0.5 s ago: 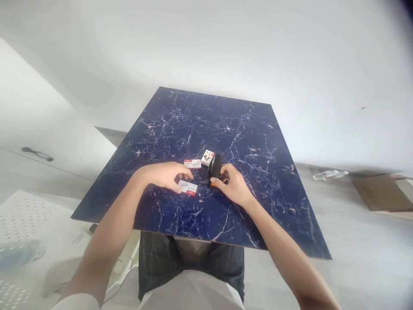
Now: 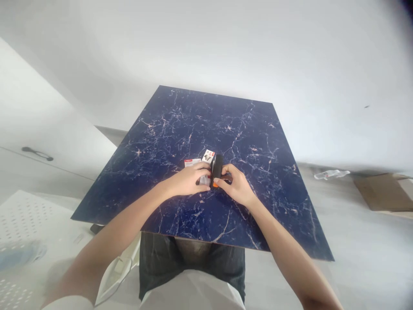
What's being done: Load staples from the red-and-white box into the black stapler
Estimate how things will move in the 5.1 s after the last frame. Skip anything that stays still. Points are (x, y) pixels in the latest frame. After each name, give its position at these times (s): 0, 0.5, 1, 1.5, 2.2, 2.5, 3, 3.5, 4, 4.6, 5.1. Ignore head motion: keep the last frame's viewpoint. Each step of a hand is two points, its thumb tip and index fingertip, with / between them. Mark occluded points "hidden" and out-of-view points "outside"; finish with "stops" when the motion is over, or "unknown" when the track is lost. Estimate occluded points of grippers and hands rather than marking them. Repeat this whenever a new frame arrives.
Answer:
red-and-white staple box: (192, 162) (193, 168) (200, 171) (205, 178) stops
small white box with black picture: (208, 157) (208, 157) (208, 157) (208, 157) (208, 157) (208, 157) (208, 160) (208, 162) (208, 162) (210, 162) (215, 164)
left hand: (210, 188)/(214, 179) (189, 178)/(198, 164) (200, 183)/(206, 166) (206, 189)/(214, 170) (206, 190)/(211, 173) (209, 189)/(210, 174) (207, 172)/(211, 162) (206, 184)/(213, 165) (201, 192)/(211, 163) (218, 186)/(215, 157) (211, 191)/(226, 165)
right hand: (216, 179)/(222, 177) (216, 179)/(223, 178) (216, 179)/(223, 179) (216, 179)/(223, 179) (216, 181)/(223, 178) (216, 180)/(223, 179) (217, 180)/(223, 179) (217, 180)/(223, 179) (216, 180)/(223, 179) (218, 176)/(223, 162) (229, 170)/(227, 154)

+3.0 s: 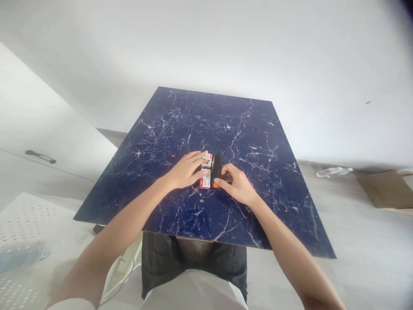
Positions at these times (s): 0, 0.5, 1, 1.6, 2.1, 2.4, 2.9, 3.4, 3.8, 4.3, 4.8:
black stapler with orange button: (217, 171) (217, 170) (217, 171) (218, 168) (216, 176) (216, 175) (219, 175) (220, 174) (220, 173) (220, 172) (225, 167)
red-and-white staple box: (205, 179) (206, 176) (205, 178) (206, 177) (206, 178) (206, 178) (206, 179) (207, 179) (208, 179) (208, 178) (215, 176)
small white box with black picture: (207, 159) (208, 161) (208, 161) (209, 161) (215, 164) (215, 164) (214, 164) (213, 163) (211, 162) (211, 162) (215, 161)
left hand: (207, 171)/(211, 161) (206, 184)/(213, 164) (201, 191)/(211, 163) (218, 185)/(214, 156) (211, 190)/(225, 164) (214, 194)/(216, 161) (203, 189)/(217, 168) (203, 194)/(215, 169) (203, 190)/(216, 168) (202, 187)/(214, 167) (210, 188)/(216, 166)
right hand: (216, 179)/(223, 178) (216, 180)/(223, 178) (216, 180)/(223, 178) (218, 175)/(222, 161) (229, 169)/(226, 154) (223, 173)/(221, 158) (223, 173)/(223, 161) (217, 181)/(225, 156) (218, 180)/(224, 156) (218, 180)/(218, 160) (223, 179)/(224, 158)

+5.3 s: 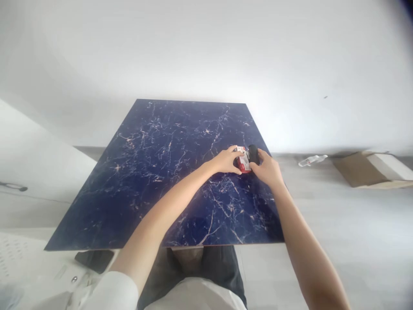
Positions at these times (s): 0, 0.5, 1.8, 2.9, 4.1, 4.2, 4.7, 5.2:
black stapler with orange button: (254, 156) (271, 149) (267, 153) (267, 153) (267, 153) (267, 153) (267, 153) (270, 150)
red-and-white staple box: (245, 164) (261, 158) (256, 158) stops
small white box with black picture: (242, 152) (259, 146) (251, 148) stops
left hand: (240, 173)/(244, 154) (256, 168)/(261, 148) (205, 168)/(207, 166) (205, 168)/(208, 166) (205, 168)/(208, 166) (205, 168)/(208, 166) (202, 162)/(198, 172) (205, 165)/(198, 175)
right hand: (251, 163)/(254, 149) (268, 157)/(273, 146) (205, 172)/(199, 160) (205, 172)/(199, 160) (205, 172)/(200, 161) (205, 172)/(200, 161) (222, 158)/(222, 146) (264, 153)/(273, 148)

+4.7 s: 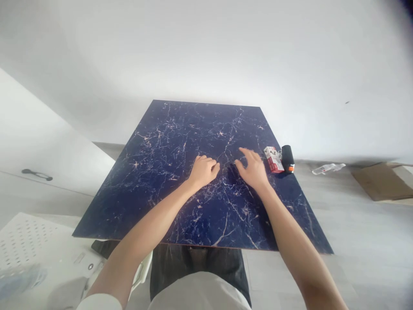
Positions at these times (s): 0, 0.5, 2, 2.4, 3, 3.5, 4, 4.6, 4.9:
black stapler with orange button: (288, 158) (287, 155) (216, 154) (153, 162) (147, 163) stops
red-and-white staple box: (274, 168) (274, 168) (205, 171) hidden hidden hidden hidden hidden hidden
red-and-white staple box: (274, 163) (274, 163) (206, 164) (140, 172) (133, 168) stops
small white box with black picture: (270, 152) (270, 152) (204, 153) (145, 157) (139, 156) (139, 155) stops
left hand: (218, 164)/(213, 173) (221, 167)/(213, 176) (174, 149)/(166, 161) (136, 143)/(133, 156) (143, 176)/(144, 153) (144, 176)/(146, 154) (144, 149)/(145, 143) (203, 184)/(208, 175) (203, 184)/(208, 175)
right hand: (238, 160)/(238, 148) (280, 158)/(290, 153) (212, 158)/(215, 152) (147, 163)/(157, 151) (160, 162)/(151, 152) (161, 162)/(151, 152) (192, 173)/(187, 170) (217, 179)/(214, 169) (206, 183)/(204, 171)

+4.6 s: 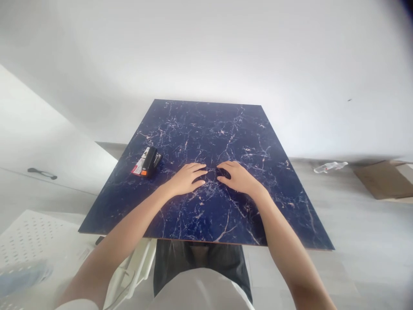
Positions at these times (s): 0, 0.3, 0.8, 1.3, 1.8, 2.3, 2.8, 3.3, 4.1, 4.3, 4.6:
black stapler with orange button: (150, 162) (150, 162) (150, 162) (150, 162) (151, 161) (155, 160) (159, 158) (160, 157) (155, 152) (155, 154) (154, 158)
left hand: (205, 181)/(210, 173) (205, 182)/(210, 172) (205, 182)/(210, 171) (194, 172)/(199, 166) (143, 172)/(145, 151) (148, 170)/(148, 152) (156, 162)/(159, 148) (158, 163)/(161, 148) (155, 157)/(155, 145) (157, 155)/(155, 145) (150, 150)/(152, 145)
right hand: (219, 176)/(216, 167) (209, 181)/(206, 169) (206, 182)/(204, 166) (207, 180)/(205, 168) (166, 154)/(156, 147) (167, 151)/(159, 148) (174, 152)/(164, 155) (175, 151)/(168, 156) (167, 149)/(166, 145) (166, 151)/(161, 142) (168, 152)/(160, 144)

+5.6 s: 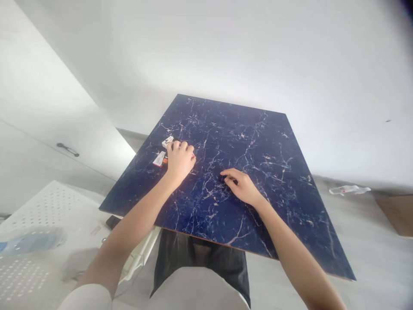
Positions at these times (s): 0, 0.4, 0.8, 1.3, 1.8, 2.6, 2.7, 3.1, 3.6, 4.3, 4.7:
black stapler with orange button: (167, 158) (170, 151) (170, 151) (170, 151) (170, 151) (170, 151) (170, 151) (175, 154) (206, 180) (213, 172) (215, 173)
red-and-white staple box: hidden (184, 150) (184, 150) (184, 150) (184, 150) (184, 150) (184, 150) (187, 151) (224, 179) (227, 186) (228, 190)
red-and-white staple box: (159, 158) (159, 158) (159, 158) (159, 158) (159, 158) (159, 158) (159, 158) (165, 163) (194, 183) hidden hidden
small white box with black picture: (167, 142) (167, 142) (167, 142) (167, 142) (167, 142) (167, 142) (171, 144) (190, 153) (216, 167) (218, 161) (219, 162)
silver strip of staples: (178, 161) (178, 161) (178, 161) (178, 161) (178, 161) (178, 161) (178, 161) (178, 161) (213, 189) (215, 191) (215, 191)
left hand: (194, 156)/(194, 153) (210, 160)/(211, 158) (228, 177)/(229, 167) (227, 179)/(229, 169) (226, 180)/(228, 168) (201, 142)/(204, 143) (174, 130)/(176, 125) (182, 141)/(184, 139) (221, 176)/(228, 164) (209, 174)/(218, 168) (213, 173)/(220, 170)
right hand: (227, 179)/(218, 175) (230, 180)/(222, 172) (227, 183)/(226, 167) (226, 184)/(226, 168) (226, 184)/(226, 168) (226, 184)/(225, 168) (226, 184)/(224, 168) (226, 184)/(225, 169) (231, 177)/(228, 161) (215, 193)/(212, 190) (228, 178)/(229, 170)

